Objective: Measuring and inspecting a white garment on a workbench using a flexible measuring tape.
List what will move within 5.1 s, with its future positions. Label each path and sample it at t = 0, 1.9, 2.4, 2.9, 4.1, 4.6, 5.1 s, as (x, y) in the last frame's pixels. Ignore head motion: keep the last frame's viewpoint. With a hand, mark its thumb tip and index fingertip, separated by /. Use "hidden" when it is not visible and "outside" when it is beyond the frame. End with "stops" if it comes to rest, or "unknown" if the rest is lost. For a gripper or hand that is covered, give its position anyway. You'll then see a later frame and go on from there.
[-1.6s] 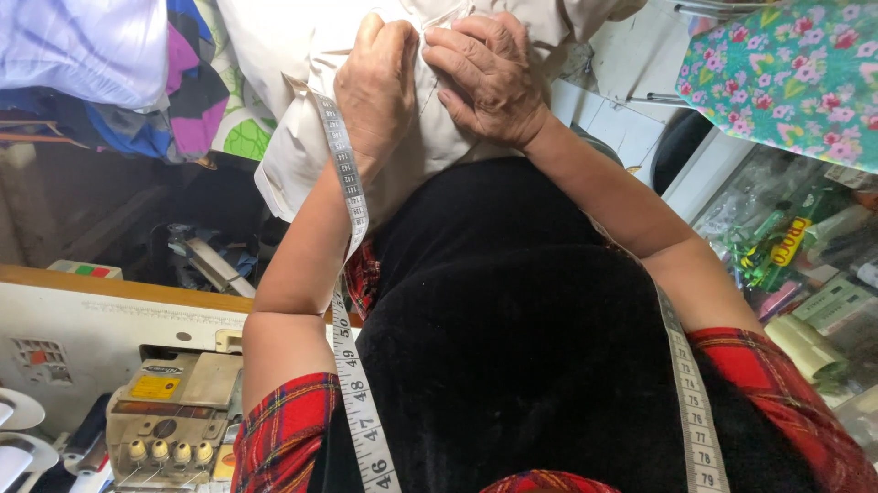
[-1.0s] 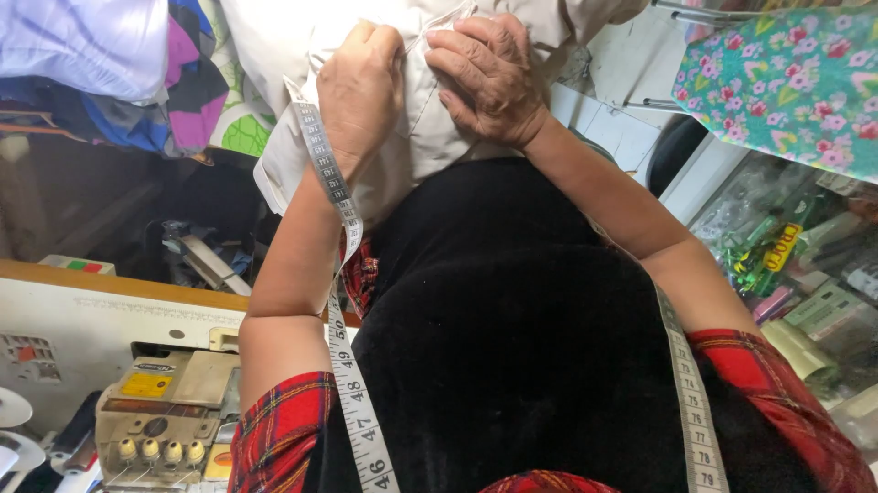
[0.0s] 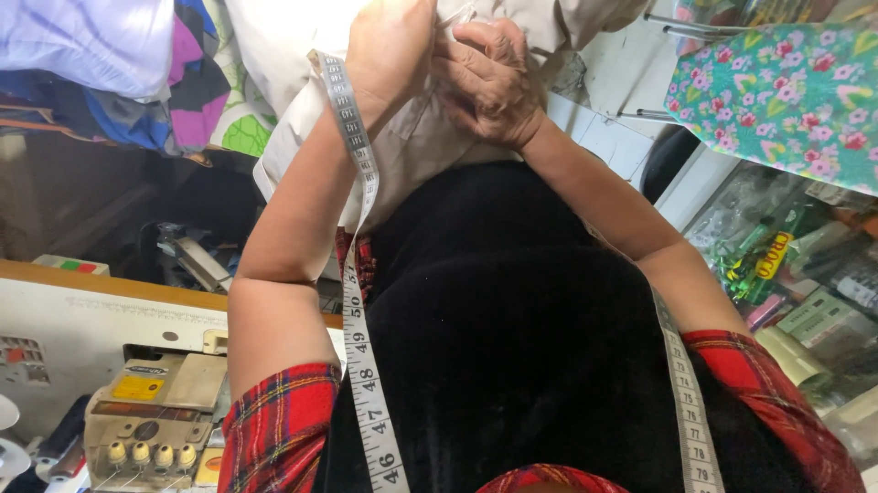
off-white garment: (425, 101) (409, 91) (412, 96) stops
left hand: (414, 33)/(422, 20) outside/(385, 15) (407, 42)/(410, 43) (402, 45)/(407, 48) (400, 44)/(403, 44) (406, 42)/(405, 39) (409, 40)/(408, 38)
right hand: (439, 97)/(426, 56) (429, 112)/(422, 51) stops

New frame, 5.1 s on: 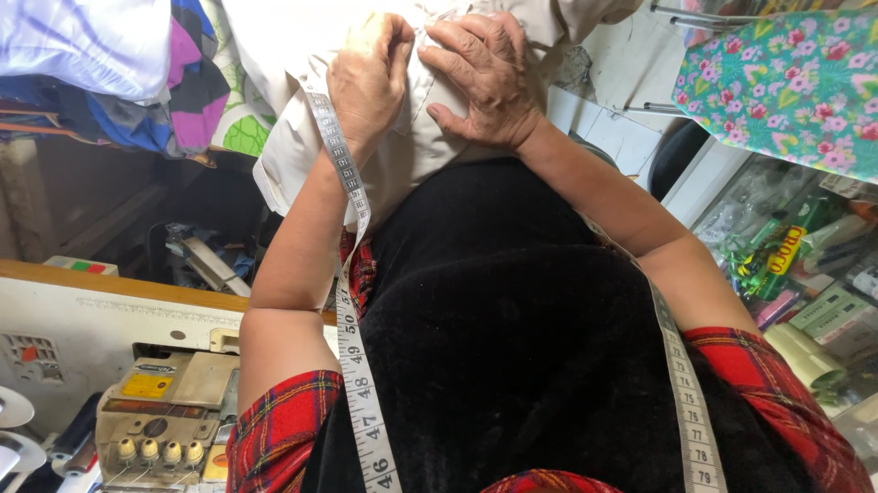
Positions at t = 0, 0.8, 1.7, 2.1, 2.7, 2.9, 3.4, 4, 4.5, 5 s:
left hand: (405, 41)/(404, 39) (408, 41)/(409, 43) (413, 36)/(412, 41) (404, 47)/(402, 50) (411, 30)/(407, 43) (411, 29)/(409, 41) (407, 33)/(408, 37) (405, 31)/(408, 33) (405, 44)/(395, 19) (416, 76)/(410, 71)
right hand: (427, 112)/(422, 51) (428, 106)/(427, 54) (428, 106)/(429, 56) (427, 108)/(429, 60) (433, 106)/(429, 63) (437, 98)/(431, 57) (431, 35)/(433, 23) (426, 38)/(430, 26) (421, 23)/(433, 21) (435, 15)/(446, 19)

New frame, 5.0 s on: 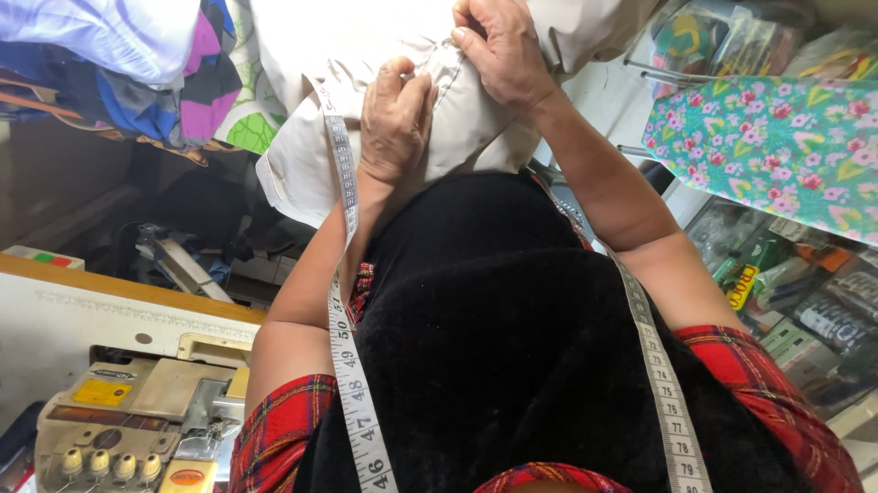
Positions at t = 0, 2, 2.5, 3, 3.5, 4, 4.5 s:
left hand: (434, 85)/(428, 80) (439, 133)/(422, 82) (432, 19)/(442, 23) unknown

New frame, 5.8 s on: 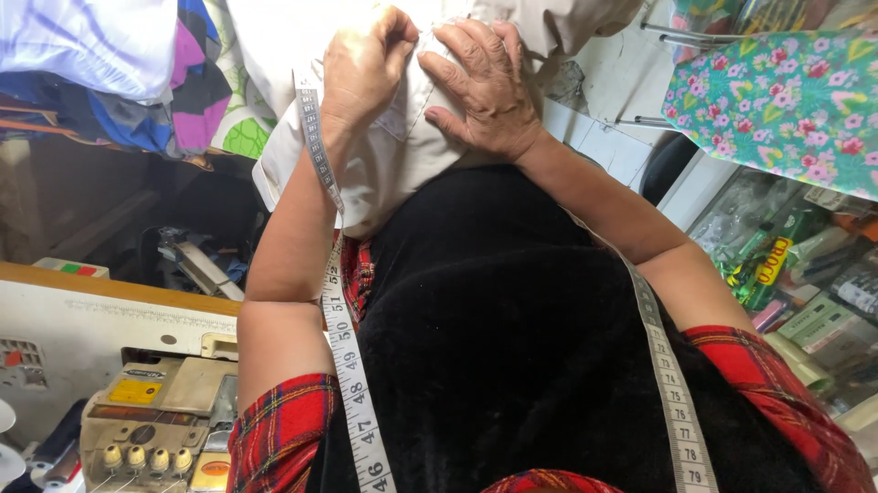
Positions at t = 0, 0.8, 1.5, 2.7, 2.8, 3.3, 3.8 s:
left hand: (408, 39)/(409, 37) (411, 40)/(414, 38) (413, 35)/(412, 41) (414, 34)/(417, 30) (414, 34)/(417, 30) (396, 41)/(401, 5) (398, 48)/(394, 28)
right hand: (423, 114)/(422, 55) (427, 114)/(424, 55) (428, 112)/(424, 53) (425, 103)/(430, 65) (425, 103)/(429, 65) (428, 96)/(436, 60) (453, 46)/(450, 27)

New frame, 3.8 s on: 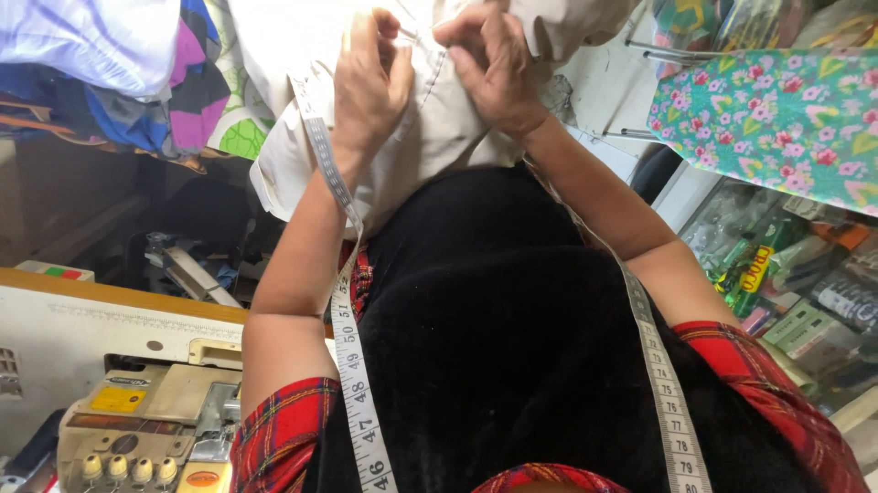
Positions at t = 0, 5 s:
off-white garment: (423, 96) (399, 65)
left hand: (398, 50)/(395, 30) outside
right hand: (452, 48)/(450, 29) outside

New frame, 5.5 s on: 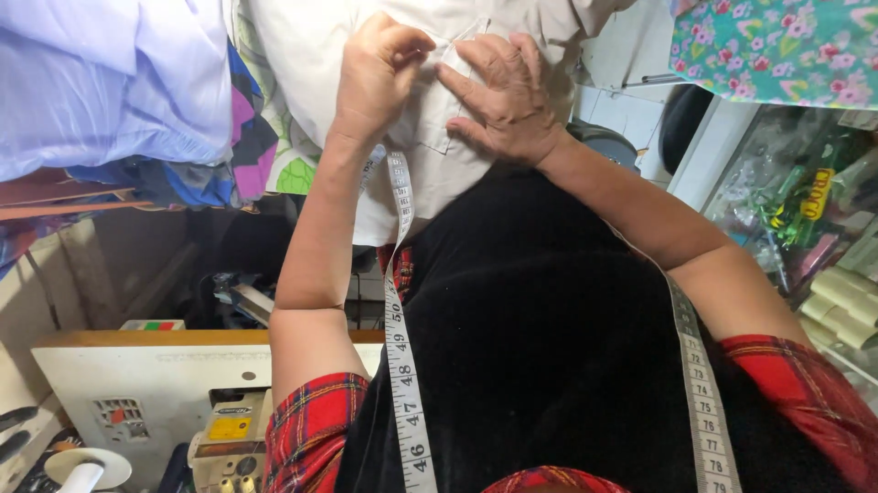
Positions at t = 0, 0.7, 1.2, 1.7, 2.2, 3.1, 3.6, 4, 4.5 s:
off-white garment: (436, 110) (438, 107) (439, 108) (441, 110) (444, 110) (444, 106) (441, 103) (444, 94) (457, 110)
left hand: (422, 54)/(431, 49) (425, 52)/(435, 58) (426, 52)/(435, 60) (435, 45)/(432, 63) (435, 45)/(432, 57) (350, 23)/(349, 25) (354, 35)/(357, 36) (358, 37)/(352, 31) (343, 33)/(343, 29)
right hand: (447, 129)/(441, 68) (449, 127)/(439, 65) (451, 128)/(442, 65) (449, 126)/(446, 68) (452, 128)/(454, 60) (471, 16)/(457, 16) outside unknown

